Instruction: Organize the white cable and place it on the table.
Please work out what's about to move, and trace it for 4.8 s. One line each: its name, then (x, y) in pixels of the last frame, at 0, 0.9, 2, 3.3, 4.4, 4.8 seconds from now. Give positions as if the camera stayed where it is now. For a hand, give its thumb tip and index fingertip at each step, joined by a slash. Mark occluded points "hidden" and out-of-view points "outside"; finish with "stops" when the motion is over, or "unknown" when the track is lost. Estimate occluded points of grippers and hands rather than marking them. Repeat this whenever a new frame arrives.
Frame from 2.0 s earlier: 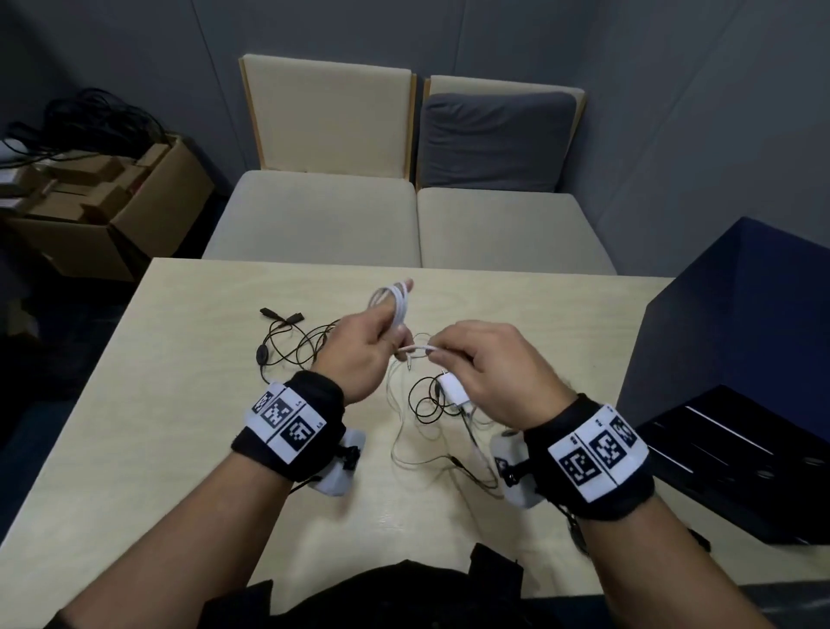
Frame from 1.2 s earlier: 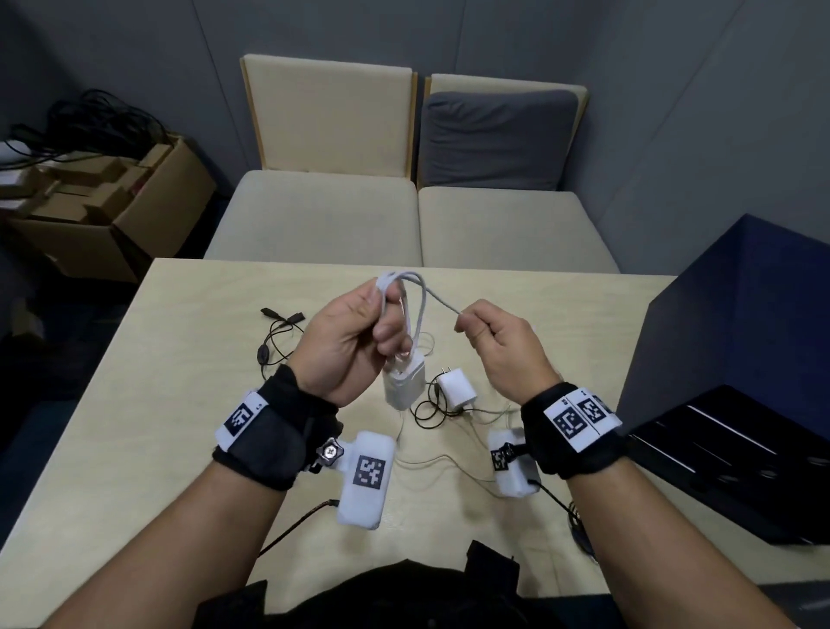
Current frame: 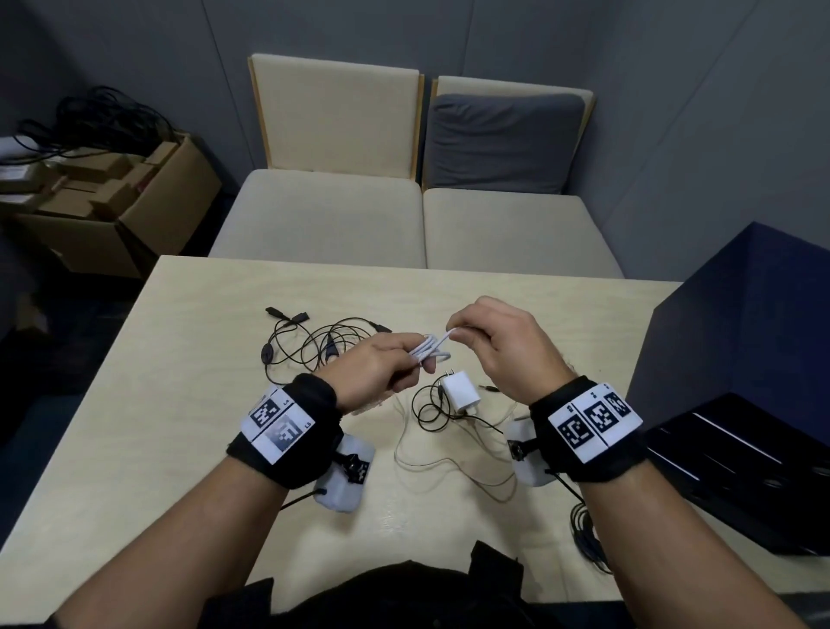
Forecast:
white cable with charger plug: (429, 348) (424, 365) (433, 358) (436, 348) (424, 349) (432, 339)
left hand: (418, 358)/(431, 372) (419, 336)/(429, 324) (425, 332)/(426, 316) (419, 314)/(432, 306) (411, 316)/(420, 305) (403, 309)/(410, 299)
right hand: (453, 328)/(449, 332) (444, 332)/(446, 344) (454, 335)/(460, 355) (489, 311)/(479, 319) (419, 352)/(421, 343) (528, 309)/(520, 306)

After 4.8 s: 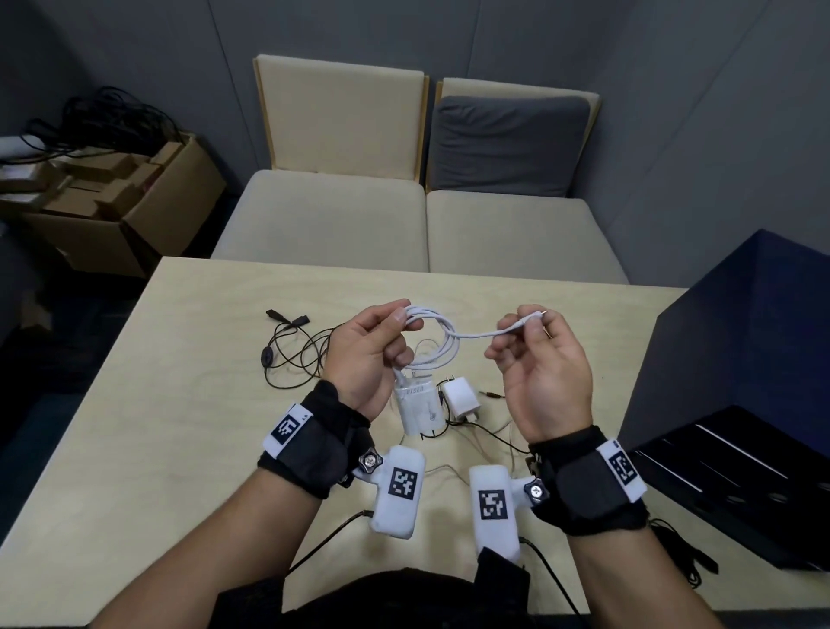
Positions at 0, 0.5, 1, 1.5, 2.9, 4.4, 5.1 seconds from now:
left hand: (402, 316)/(409, 306) (418, 321)/(425, 309) (423, 323)/(426, 312) (420, 325)/(424, 314) (401, 314)/(404, 305) (449, 358)/(447, 318) (440, 373)/(457, 317)
right hand: (528, 318)/(520, 316) (469, 344)/(460, 343) (453, 337)/(437, 349) (444, 353)/(463, 346) (444, 389)/(445, 384) (467, 360)/(477, 355) (454, 373)/(451, 363)

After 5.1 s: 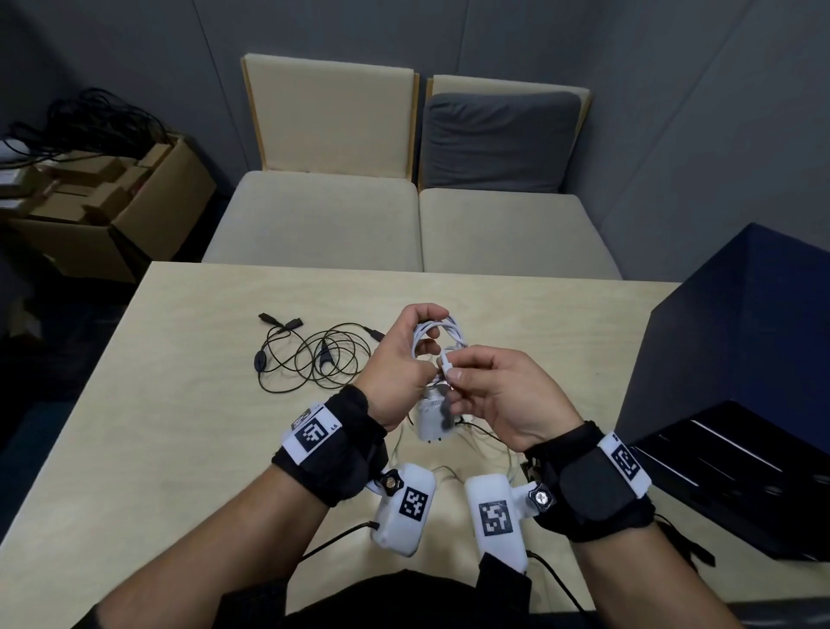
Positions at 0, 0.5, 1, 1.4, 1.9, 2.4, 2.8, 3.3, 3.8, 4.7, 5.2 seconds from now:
white cable with charger plug: (437, 350) (447, 338) (451, 324) (443, 323) (438, 338) (448, 337) (445, 325) (445, 321) (441, 336) (443, 356) (460, 359)
left hand: (434, 376)/(450, 318) (446, 371)/(456, 307) (444, 362)/(462, 304) (434, 363)/(457, 305) (428, 356)/(437, 307) (420, 352)/(436, 309) (414, 335)/(425, 303) (420, 332)/(429, 306) (412, 333)/(426, 313) (418, 347)/(432, 335) (456, 353)/(456, 343)
right hand: (448, 375)/(444, 366) (449, 352)/(454, 343) (451, 348)/(452, 320) (445, 339)/(433, 327) (472, 322)/(470, 316) (438, 371)/(432, 354) (439, 361)/(434, 361) (447, 344)/(436, 342) (458, 358)/(459, 357) (464, 354)/(469, 361) (479, 351)/(471, 363)

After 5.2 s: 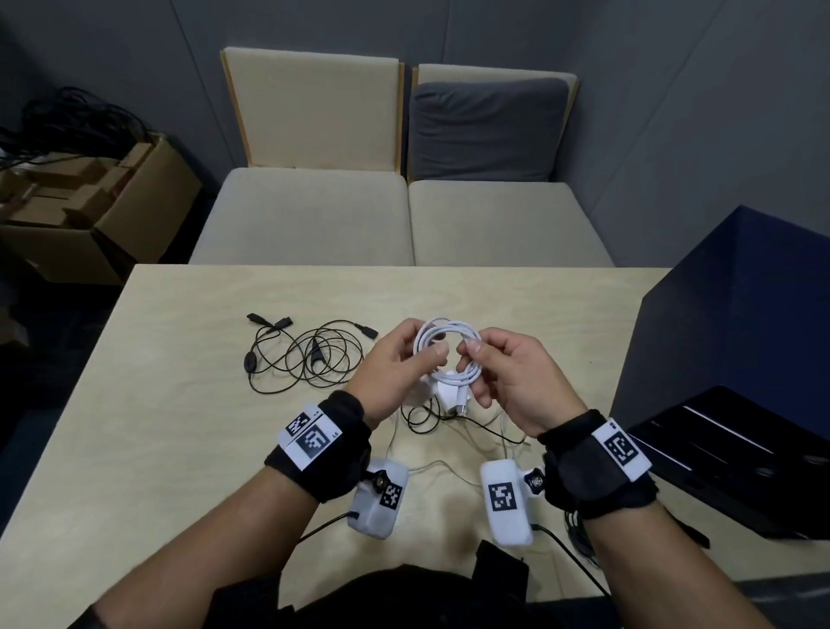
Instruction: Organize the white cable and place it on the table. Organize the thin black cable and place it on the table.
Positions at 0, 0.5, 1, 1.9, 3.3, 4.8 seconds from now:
white cable with charger plug: (447, 354) (468, 406) (545, 510) (551, 505) (521, 533) (521, 533)
thin black cable: (425, 416) (425, 416) (425, 416) (425, 416) (534, 413) (499, 338)
white power adapter: (453, 396) (453, 396) (453, 396) (453, 396) (470, 419) (468, 419)
left hand: (444, 348)/(445, 337) (459, 406)/(465, 388) (530, 505)/(537, 492) (533, 491)/(530, 467) (461, 411)/(454, 369) (440, 323)/(443, 332)
right hand: (468, 345)/(461, 357) (485, 400)/(476, 408) (556, 516)/(556, 494) (568, 518)/(554, 498) (528, 361)/(525, 359) (488, 344)/(483, 300)

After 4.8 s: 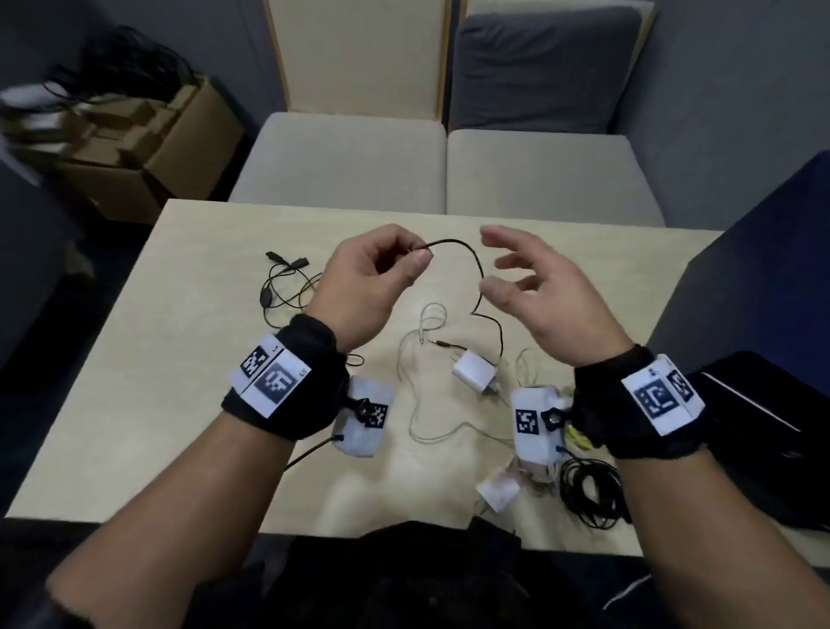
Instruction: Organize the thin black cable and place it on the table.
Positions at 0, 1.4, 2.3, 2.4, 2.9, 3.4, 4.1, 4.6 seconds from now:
thin black cable: (467, 259) (427, 239) (406, 259) (381, 276) (354, 287) (382, 299) (389, 286) (354, 276)
left hand: (426, 253)/(426, 262) (354, 279)/(367, 295) (341, 235)/(343, 253) (344, 233)/(353, 233) (333, 254)/(337, 244) (371, 291)/(390, 296) (376, 278)/(396, 239) (347, 264)/(352, 229)
right hand: (474, 278)/(474, 231) (450, 208)/(446, 234) (449, 290)/(448, 304) (414, 323)/(414, 337) (367, 301)/(367, 310) (388, 250)/(400, 261) (410, 254)/(416, 286) (361, 323)/(372, 336)

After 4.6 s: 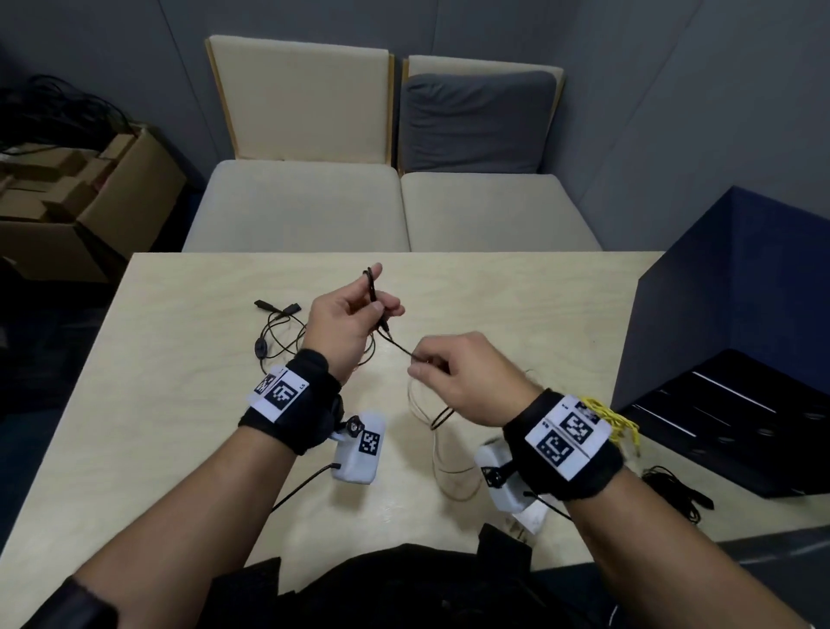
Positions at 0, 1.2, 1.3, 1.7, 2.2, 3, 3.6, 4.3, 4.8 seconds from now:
thin black cable: (383, 318) (389, 276) (376, 273) (379, 288) (421, 315) (377, 292) (418, 305) (374, 290) (419, 337)
left hand: (379, 307)/(384, 273) (374, 255)/(377, 233) (359, 254)/(356, 224) (386, 298)/(383, 256) (420, 316)/(445, 292) (380, 314)/(392, 266) (415, 317)/(439, 281) (380, 293)/(384, 262) (413, 317)/(423, 338)
right hand: (410, 362)/(421, 374) (440, 314)/(434, 319) (431, 339)/(418, 331) (423, 308)/(421, 315) (446, 251)/(467, 266) (403, 333)/(407, 340) (451, 256)/(459, 275) (405, 353)/(399, 352) (430, 293)/(433, 297)

